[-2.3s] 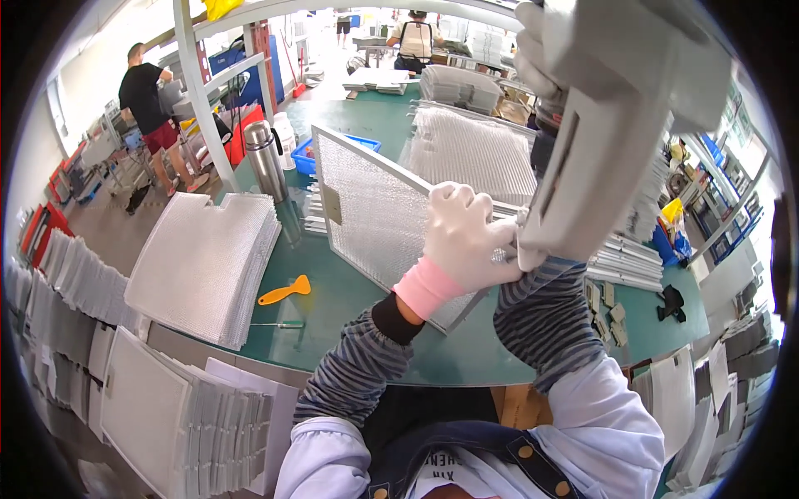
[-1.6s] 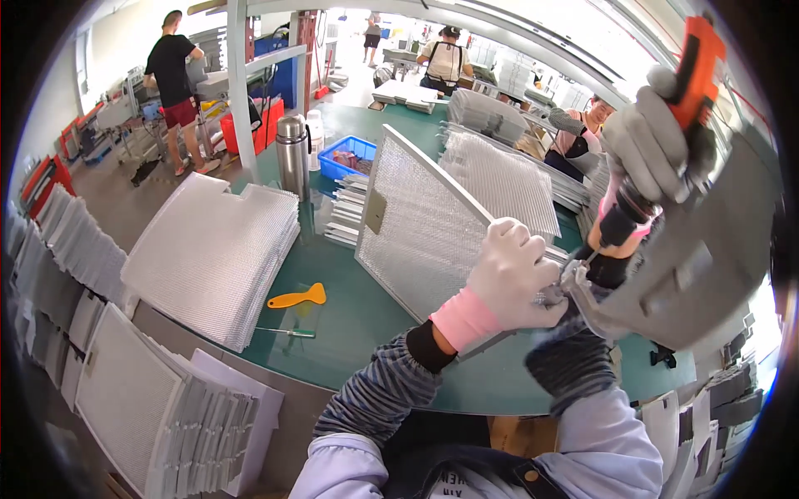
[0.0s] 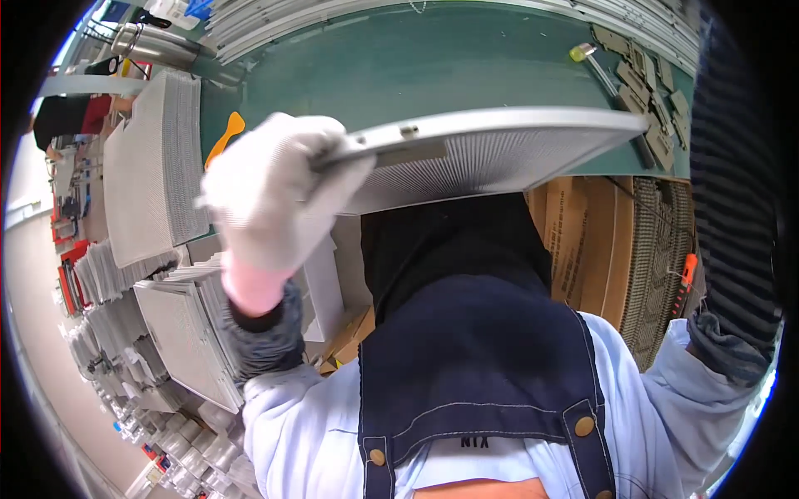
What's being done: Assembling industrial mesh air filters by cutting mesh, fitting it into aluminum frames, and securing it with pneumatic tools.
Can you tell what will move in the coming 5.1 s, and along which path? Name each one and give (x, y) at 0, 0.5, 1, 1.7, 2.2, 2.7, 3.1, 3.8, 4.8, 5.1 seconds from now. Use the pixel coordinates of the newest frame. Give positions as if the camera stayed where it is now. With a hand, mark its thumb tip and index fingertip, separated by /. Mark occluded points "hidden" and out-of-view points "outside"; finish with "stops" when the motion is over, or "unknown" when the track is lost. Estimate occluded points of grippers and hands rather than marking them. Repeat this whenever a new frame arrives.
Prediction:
aluminum-framed mesh filter: (456, 162) (438, 186) (433, 183) (411, 190) (463, 191) (468, 186) (461, 182) (482, 179) (443, 192) (448, 191)
electric screwdriver with gray screw feeder: hidden hidden (132, 8) outside (112, 103) (104, 59) hidden hidden hidden hidden
left hand: (365, 148)/(340, 138) (416, 165)/(397, 135) (421, 157)/(413, 133) (439, 159)/(412, 119) (460, 163)/(439, 133) (453, 165)/(432, 149) (445, 159)/(429, 120) (413, 128)/(412, 127) (416, 165)/(433, 140) (429, 162)/(447, 140)

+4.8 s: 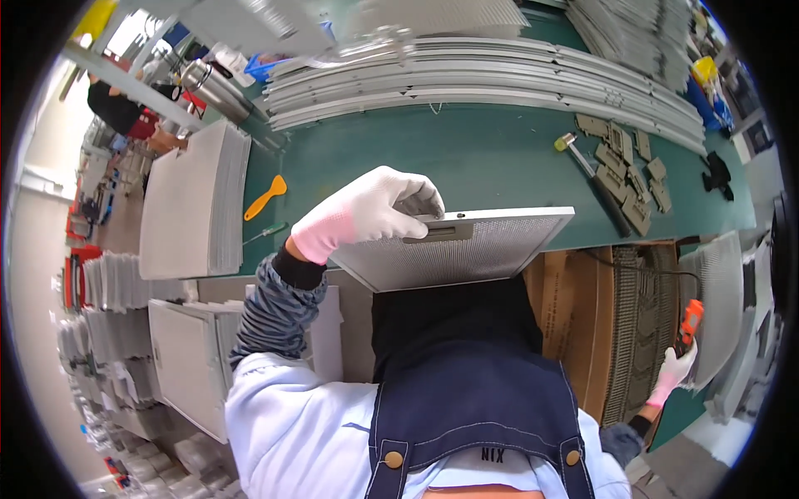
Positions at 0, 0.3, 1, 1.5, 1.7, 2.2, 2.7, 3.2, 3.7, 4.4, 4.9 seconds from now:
orange and black corded screwdriver: (687, 331) (741, 262) (424, 83) (424, 81) (390, 109) (365, 128) (471, 62) (493, 91) (520, 105) (512, 106) (508, 100)
left hand: (425, 229)/(439, 213) (434, 228)/(449, 213) (439, 227)/(447, 197) (438, 224)/(448, 196) (431, 222)/(441, 197) (423, 216)/(436, 194) (446, 212)/(441, 201) (440, 221)/(435, 211) (444, 224)/(443, 213) (446, 233)/(428, 223) (444, 232)/(427, 228)
right hand: (674, 350)/(694, 335) (726, 270)/(738, 227) (370, 110)/(368, 82) (365, 119)/(363, 95) (346, 115)/(335, 130) (318, 160)/(343, 145) (535, 2)/(415, 38) (578, 47)/(426, 66) (628, 85)/(445, 68) (620, 70)/(462, 76) (606, 53)/(458, 67)

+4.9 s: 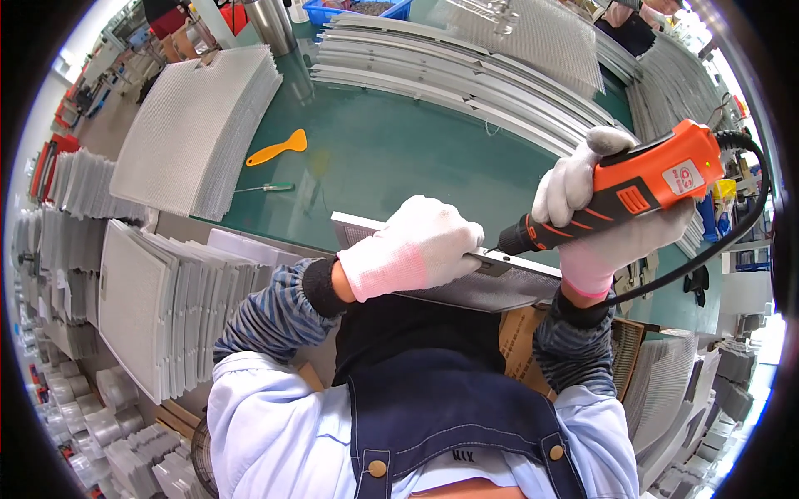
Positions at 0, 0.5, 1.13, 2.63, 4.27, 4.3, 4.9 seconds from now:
aluminum-framed mesh filter: (456, 284) (456, 282) (459, 269) (426, 228) (264, 164) (235, 181) (121, 311)
orange and black corded screwdriver: (624, 193) (612, 189) (691, 370) hidden hidden hidden hidden
small yellow-tipped mallet: (611, 225) (611, 225) (611, 225) (583, 219) hidden hidden hidden
left hand: (472, 261)/(455, 250) (472, 263)/(458, 250) (429, 247)/(434, 223) (332, 169)/(333, 145) (176, 271)/(185, 257) (139, 285)/(153, 275) (109, 355)/(104, 365)
right hand: (706, 202)/(595, 137) (694, 200)/(576, 158) (698, 384)/(704, 386) (573, 201)/(572, 187) (537, 186)/(526, 156) (493, 178)/(477, 148) (515, 144)/(506, 134)

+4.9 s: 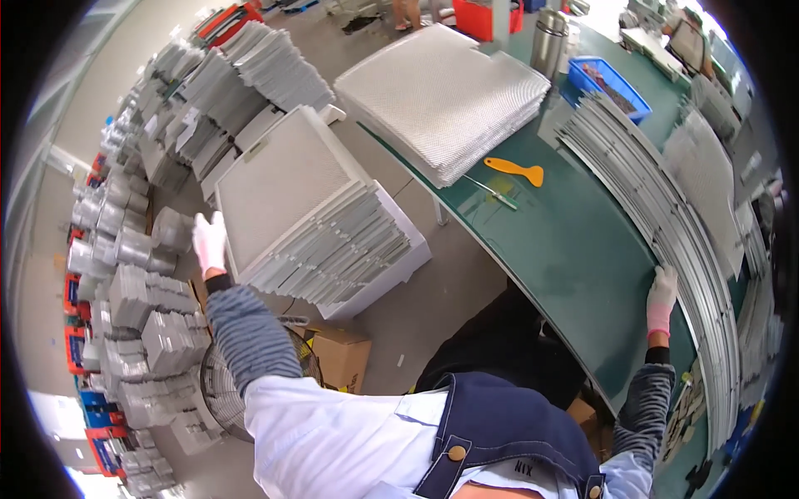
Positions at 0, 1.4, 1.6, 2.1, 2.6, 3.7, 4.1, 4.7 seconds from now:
dense notched mesh sheet: (437, 94) (437, 94) (437, 94) (399, 84) outside (596, 309) (607, 313) (620, 303)
thin notched mesh sheet: (702, 175) (702, 175) (702, 175) (699, 166) (697, 157) hidden (603, 328) (601, 321)
left hand: (215, 211)/(200, 214) (556, 147)/(560, 133) (532, 90)/(525, 72) (498, 102)/(475, 77) outside (579, 188)/(585, 187) (597, 197)/(608, 192) (604, 203)/(613, 208)
right hand: (658, 277)/(656, 265) (557, 441)/(556, 437) (708, 360)/(715, 350) (676, 208)/(676, 198) (696, 221)/(695, 205) unknown

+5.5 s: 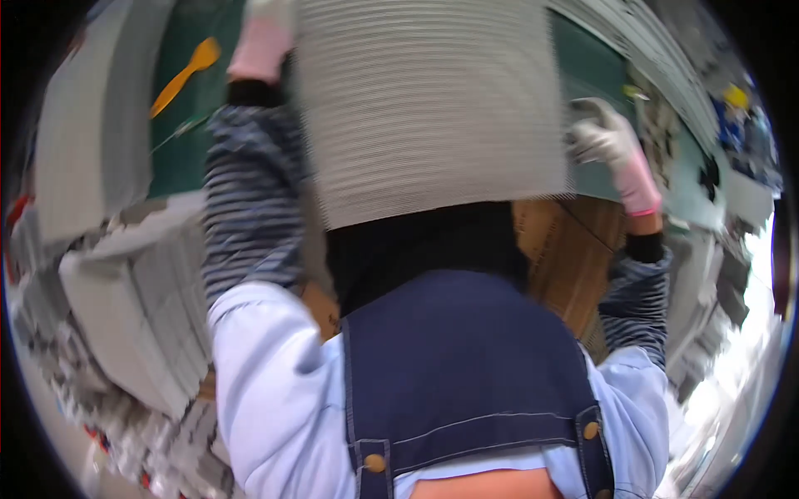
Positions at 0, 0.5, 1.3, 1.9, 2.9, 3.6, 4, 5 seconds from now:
dense notched mesh sheet: (431, 100) (513, 56) (460, 49) (456, 52) (426, 71) (441, 80) (435, 81) (441, 56)
thin notched mesh sheet: (431, 100) (498, 58) (445, 51) (442, 54) (402, 62) (419, 76) (415, 77) (432, 75)
coarse notched mesh sheet: (684, 280) (684, 280) (684, 280) (684, 280) (684, 280) (688, 275) (757, 298) (434, 98)
right hand: (583, 125)/(571, 103) (569, 141)/(572, 118) (496, 166)/(501, 113) (493, 170)/(498, 118) (694, 314)/(702, 313) (665, 293)/(683, 285) (727, 337)/(730, 335) (552, 77)/(536, 59)

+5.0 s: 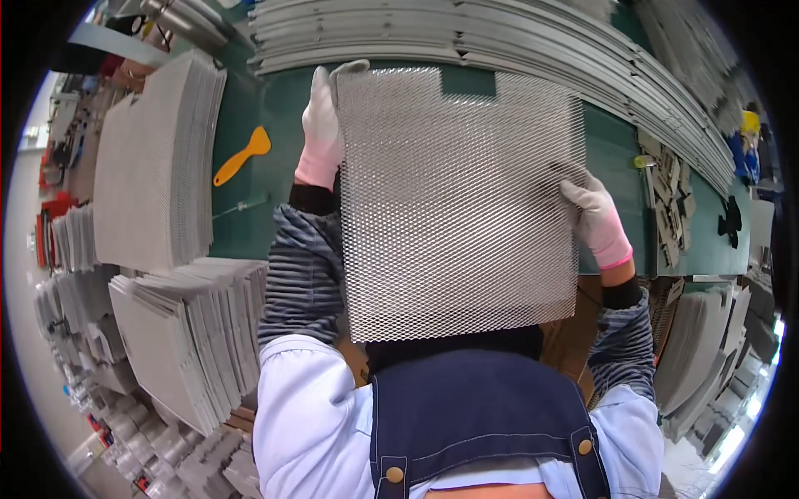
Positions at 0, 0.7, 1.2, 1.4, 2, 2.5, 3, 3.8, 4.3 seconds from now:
dense notched mesh sheet: (456, 200) (459, 195) (442, 182) (430, 174) (481, 309) (503, 310) (459, 262) (479, 248) (499, 246)
thin notched mesh sheet: (456, 200) (459, 195) (442, 182) (430, 174) (481, 309) (503, 310) (459, 262) (479, 248) (499, 246)
coarse notched mesh sheet: (462, 210) (455, 194) (438, 180) (426, 170) (477, 304) (491, 299) (447, 258) (476, 246) (497, 245)
gray-beige plastic filter handle: (696, 251) (696, 251) (696, 251) (696, 251) (696, 251) (693, 234) (691, 219) (670, 302) (536, 119)
left hand: (320, 70)/(365, 66) (319, 77)/(332, 64) (300, 91)/(308, 75) (294, 89)/(303, 74) (367, 199)/(374, 176) (449, 223)/(470, 176) (452, 171)/(452, 163) (476, 185)/(468, 177) (485, 201)/(520, 166)
right hand: (566, 181)/(555, 161) (562, 187)/(586, 166) (534, 235)/(541, 190) (509, 241)/(515, 200) (556, 318)/(548, 294) (579, 235)/(574, 216) (688, 199)/(695, 206) (666, 304)/(668, 299) (521, 128)/(518, 114)

